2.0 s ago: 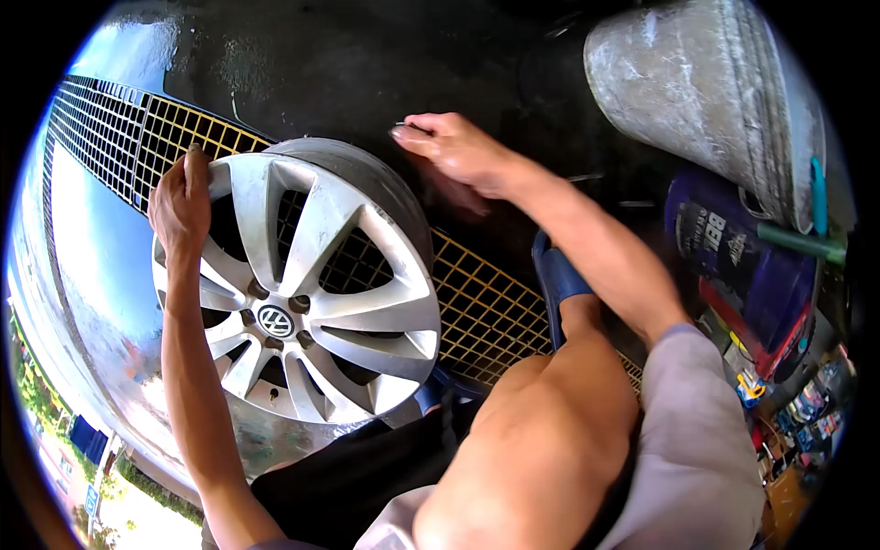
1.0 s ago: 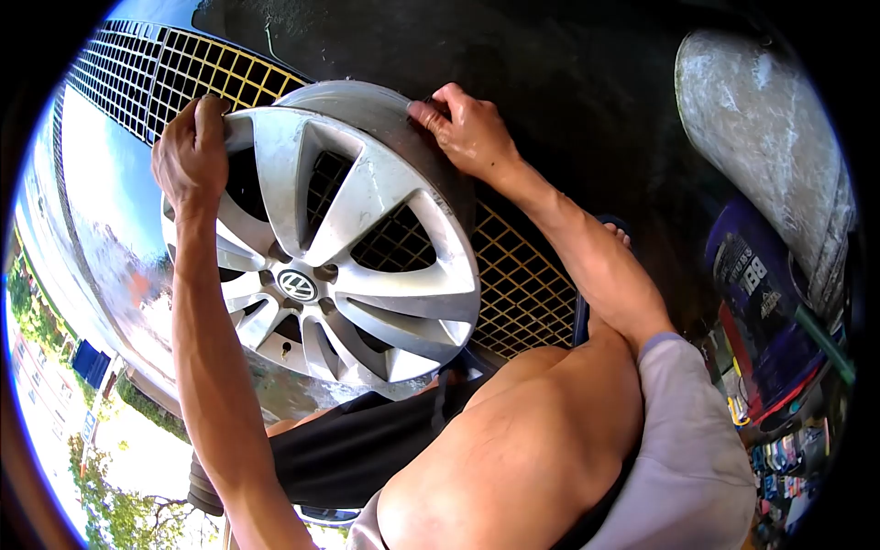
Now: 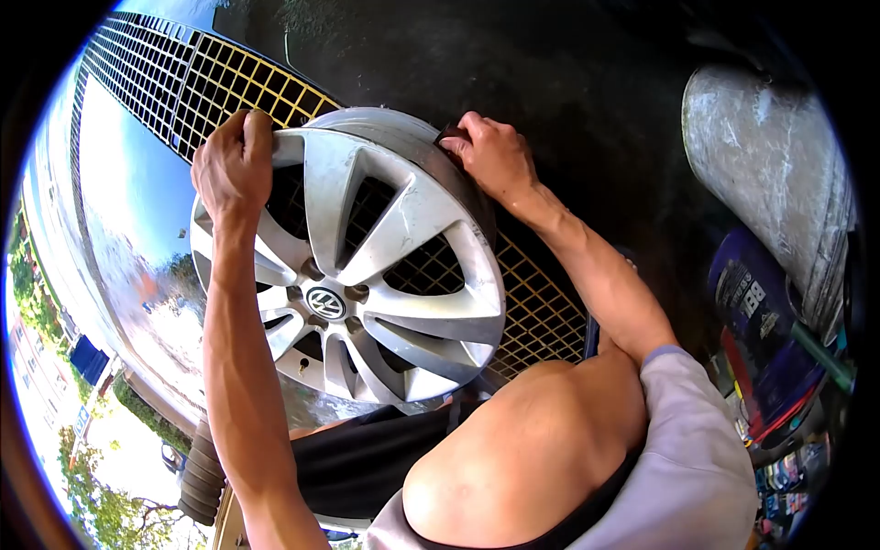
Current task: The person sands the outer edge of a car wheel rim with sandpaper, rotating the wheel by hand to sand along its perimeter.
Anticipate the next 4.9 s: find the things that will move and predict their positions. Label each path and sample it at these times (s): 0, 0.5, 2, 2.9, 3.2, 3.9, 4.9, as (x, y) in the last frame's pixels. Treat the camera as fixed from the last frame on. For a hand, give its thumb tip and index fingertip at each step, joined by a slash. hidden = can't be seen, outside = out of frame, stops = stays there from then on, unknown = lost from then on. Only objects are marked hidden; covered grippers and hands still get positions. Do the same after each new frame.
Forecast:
dark reddish-brown sandpaper: (450, 142) (419, 125) (392, 116) (478, 179) (467, 158) (474, 166) (493, 185)
left hand: (254, 113)/(261, 133) (255, 117)/(261, 134) (251, 116)/(262, 124) (241, 114)/(257, 118) (244, 114)/(254, 116) (244, 113)/(259, 117) (241, 110)/(253, 114)
right hand: (447, 139)/(465, 135) (413, 122)/(434, 115) (386, 110)/(405, 102) (474, 170)/(497, 178) (463, 151)/(490, 163) (464, 160)/(497, 175) (483, 178)/(504, 197)

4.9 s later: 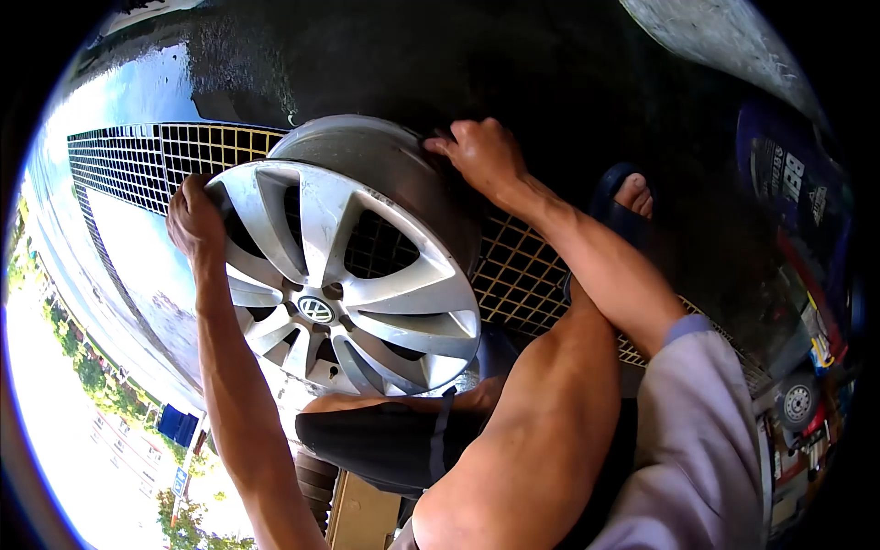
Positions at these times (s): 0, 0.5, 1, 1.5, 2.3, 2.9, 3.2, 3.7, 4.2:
dark reddish-brown sandpaper: (437, 144) (418, 129) (396, 133) (418, 138) (427, 149) (468, 193) (430, 148) (464, 189) (442, 158)
left hand: (189, 179)/(207, 176) (188, 183)/(205, 180) (189, 182)/(203, 178) (187, 178)/(205, 177) (181, 176)/(190, 178) (181, 173)/(183, 172) (182, 175)/(188, 178) (180, 177)/(188, 173) (179, 180)/(194, 178)
right hand: (422, 142)/(455, 151) (404, 127)/(436, 132) (381, 129)/(417, 133) (405, 133)/(441, 137) (418, 145)/(454, 149) (452, 177)/(484, 179) (417, 140)/(453, 146) (456, 182)/(489, 185) (432, 156)/(464, 156)

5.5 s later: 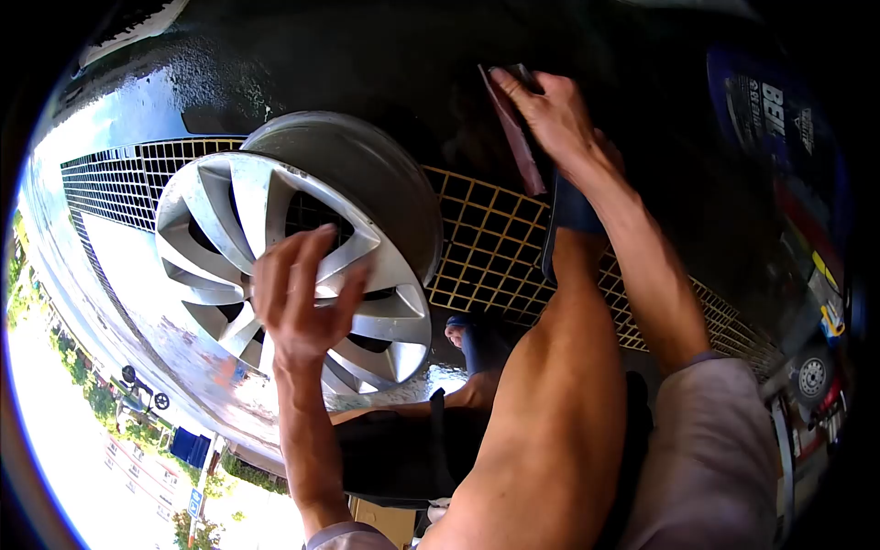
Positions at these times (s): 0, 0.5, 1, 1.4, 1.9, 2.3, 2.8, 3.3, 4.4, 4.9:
silver alloy wheel rim: (301, 247) (304, 251) (275, 210) (259, 189) (240, 185) (234, 186) (232, 192) (226, 211) (231, 181) (231, 184)
dark reddish-brown sandpaper: (514, 132) (478, 153) (476, 130) (368, 105) (360, 96) (361, 88) (343, 79) (293, 72) (322, 75) (351, 86)
left hand: (365, 264)/(326, 227) (399, 267)/(348, 250) (292, 129)/(283, 165) (271, 130)/(277, 164) (268, 138)/(273, 166) (265, 137)/(271, 163) (270, 140)/(274, 166) (268, 136)/(272, 167) (262, 144)/(269, 169) (259, 142)/(269, 165)
right hand: (490, 78)/(512, 107) (455, 96)/(480, 123) (452, 87)/(483, 108) (361, 103)/(391, 95) (347, 84)/(382, 80) (350, 82)/(382, 84) (330, 77)/(370, 75) (282, 68)/(312, 59) (320, 68)/(347, 62) (338, 80)/(370, 75)

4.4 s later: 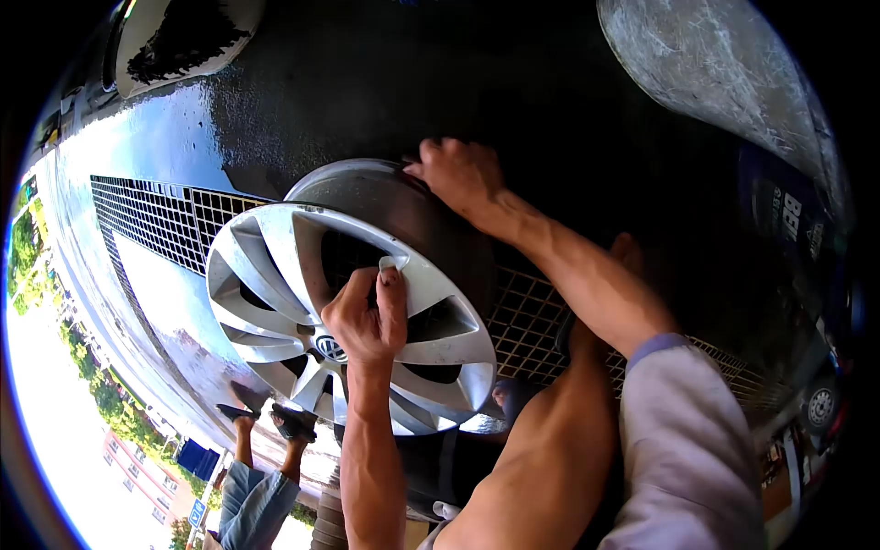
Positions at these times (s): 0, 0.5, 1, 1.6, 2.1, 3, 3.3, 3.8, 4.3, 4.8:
silver alloy wheel rim: (353, 297) (354, 301) (366, 306) (380, 317) (383, 321) (380, 323) (380, 322) (382, 323) (390, 331) (395, 335)
dark reddish-brown sandpaper: (414, 173) (441, 187) (467, 220) (434, 182) (456, 203) (407, 169) (444, 192) (427, 183) (493, 255) (550, 250)
left hand: (386, 268)/(386, 284) (384, 266)/(387, 281) (381, 266)/(387, 291) (381, 268)/(387, 293) (379, 268)/(386, 294) (380, 263)/(382, 293) (380, 267)/(387, 292) (379, 266)/(386, 291) (430, 288)/(388, 275) (441, 296)/(384, 280)
right hand: (414, 167)/(437, 161) (429, 180)/(457, 177) (460, 214)/(487, 210) (432, 185)/(460, 182) (450, 198)/(478, 197) (397, 172)/(421, 162) (438, 189)/(463, 186) (421, 180)/(446, 177) (487, 249)/(510, 248) (548, 224)/(566, 235)

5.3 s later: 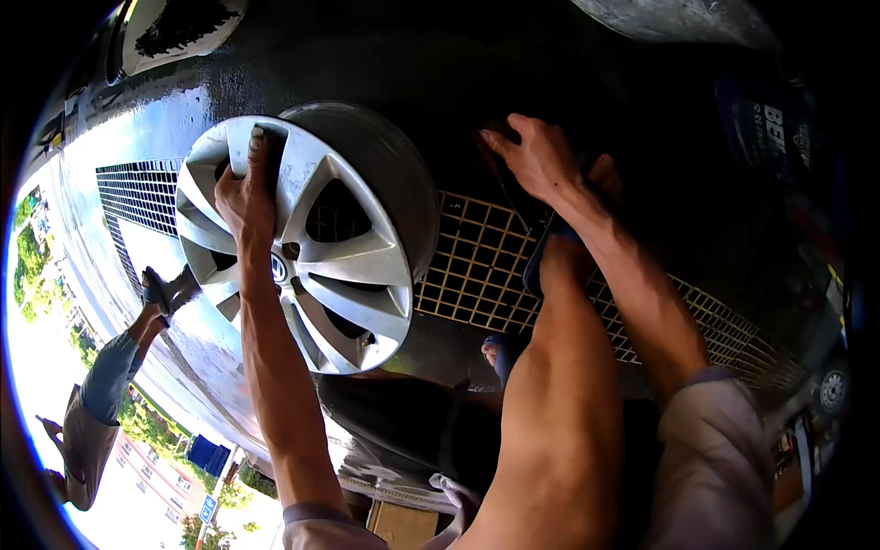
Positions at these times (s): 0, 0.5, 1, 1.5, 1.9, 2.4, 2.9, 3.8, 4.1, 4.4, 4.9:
silver alloy wheel rim: (308, 236) (297, 228) (278, 216) (279, 213) (274, 213) (264, 207) (261, 201) (265, 205) (271, 211) (272, 212) (289, 221)
dark reddish-brown sandpaper: (500, 172) (393, 135) (381, 124) (364, 114) (340, 105) (326, 99) (310, 99) (346, 107) (298, 106) (365, 117) (369, 117)
right hand: (483, 139)/(512, 149) (387, 129)/(412, 124) (370, 116)/(393, 111) (349, 104)/(373, 101) (321, 104)/(343, 94) (312, 100)/(332, 90) (299, 101)/(318, 88) (338, 108)/(365, 95) (294, 104)/(312, 92) (354, 110)/(380, 104) (362, 113)/(385, 108)

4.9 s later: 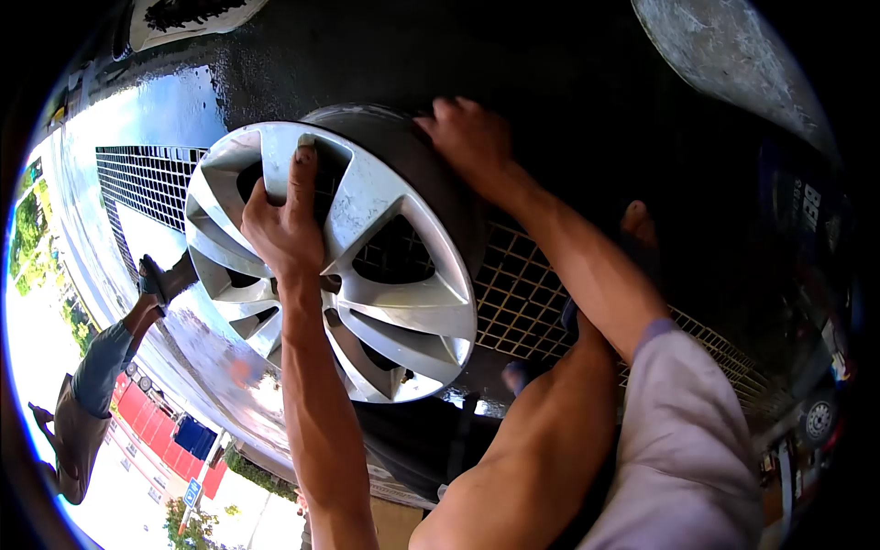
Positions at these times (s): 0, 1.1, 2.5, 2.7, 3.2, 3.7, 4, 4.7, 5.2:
dark reddish-brown sandpaper: (424, 132) hidden (440, 139) (412, 119) (393, 111) (353, 101) (431, 136) (396, 113) (359, 101)
right hand: (417, 127)/(443, 124) (476, 155)/(488, 152) (430, 133)/(457, 135) (399, 113)/(429, 115) (386, 106)/(413, 104) (349, 100)/(377, 94) (422, 128)/(450, 128) (389, 99)/(416, 102) (343, 104)/(367, 93)

